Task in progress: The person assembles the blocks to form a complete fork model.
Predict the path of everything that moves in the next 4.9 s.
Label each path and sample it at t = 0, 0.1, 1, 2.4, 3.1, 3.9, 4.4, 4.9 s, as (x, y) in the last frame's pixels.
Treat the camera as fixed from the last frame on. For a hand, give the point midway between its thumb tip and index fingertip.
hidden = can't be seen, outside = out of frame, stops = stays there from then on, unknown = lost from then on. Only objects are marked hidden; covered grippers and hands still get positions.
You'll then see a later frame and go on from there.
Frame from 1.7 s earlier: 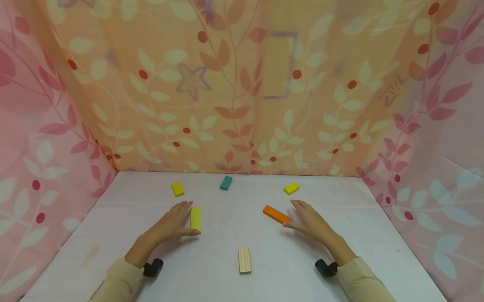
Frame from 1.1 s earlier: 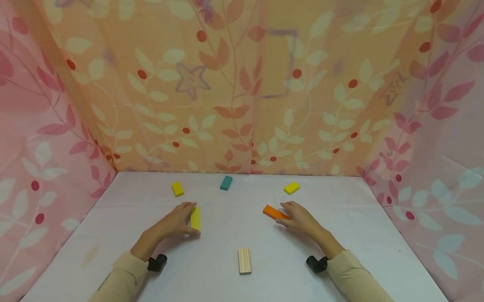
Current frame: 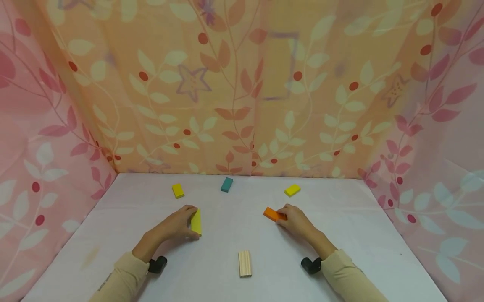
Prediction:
long yellow block: (197, 221) (198, 222) (221, 216) (252, 222) stops
long orange block: (276, 216) (276, 216) (276, 216) (276, 215) (276, 215) (275, 213) (268, 205) (258, 203)
left hand: (197, 224) (198, 225) (222, 218) (254, 225) stops
right hand: (276, 219) (276, 219) (276, 219) (276, 218) (276, 219) (277, 217) (270, 207) (258, 205)

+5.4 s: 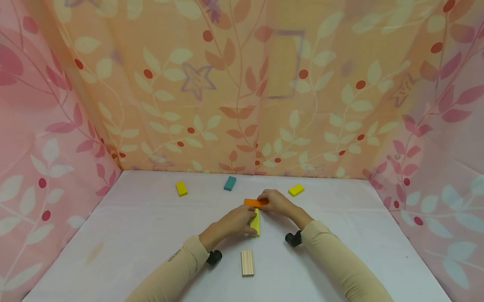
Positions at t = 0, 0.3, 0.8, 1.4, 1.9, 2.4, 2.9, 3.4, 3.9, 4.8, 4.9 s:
right hand: (257, 206) (256, 206) (256, 207) (256, 207) (257, 207) (262, 208) (267, 216) (264, 225) (256, 241) (244, 267) (244, 268)

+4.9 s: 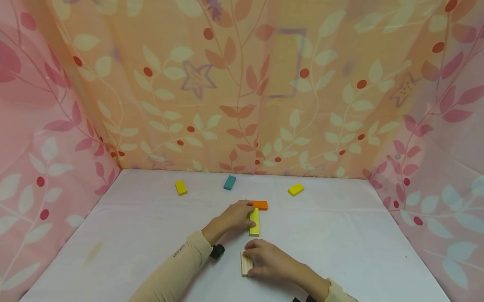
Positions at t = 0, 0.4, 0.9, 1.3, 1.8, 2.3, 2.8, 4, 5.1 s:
natural wood block: (247, 263) (247, 262) (247, 263) (247, 263) (247, 263) (247, 263) (248, 262) (255, 247) (255, 245)
right hand: (244, 268) (244, 269) (244, 269) (244, 269) (244, 269) (244, 270) (245, 269) (253, 253) (252, 251)

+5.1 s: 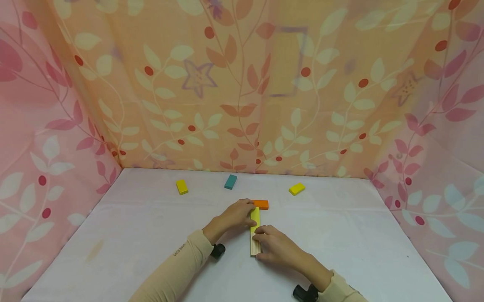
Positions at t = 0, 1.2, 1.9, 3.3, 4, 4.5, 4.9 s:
right hand: (253, 250) (254, 250) (254, 250) (257, 244) (278, 206) (291, 189) (293, 188)

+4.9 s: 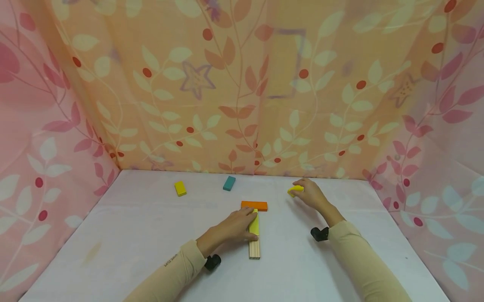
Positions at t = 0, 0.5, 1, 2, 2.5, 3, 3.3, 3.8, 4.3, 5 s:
short yellow block: (296, 190) (295, 190) (295, 191) (295, 191) (295, 190) (294, 189) (292, 187) (289, 186) (284, 184) (271, 187)
right hand: (292, 189) (293, 190) (292, 191) (293, 192) (293, 192) (292, 191) (290, 190) (286, 188) (280, 187) (268, 190)

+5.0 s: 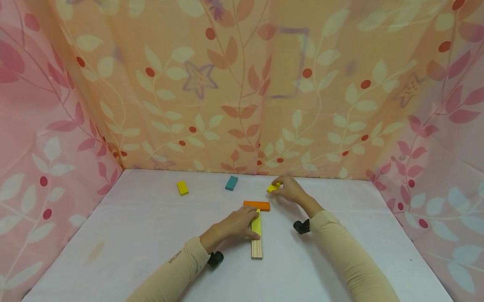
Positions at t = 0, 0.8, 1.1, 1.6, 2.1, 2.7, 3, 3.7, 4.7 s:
short yellow block: (274, 187) (267, 193) stops
right hand: (270, 190) (263, 196) (263, 197) (264, 198) (266, 197) (266, 197) (266, 197) (263, 191) (238, 185)

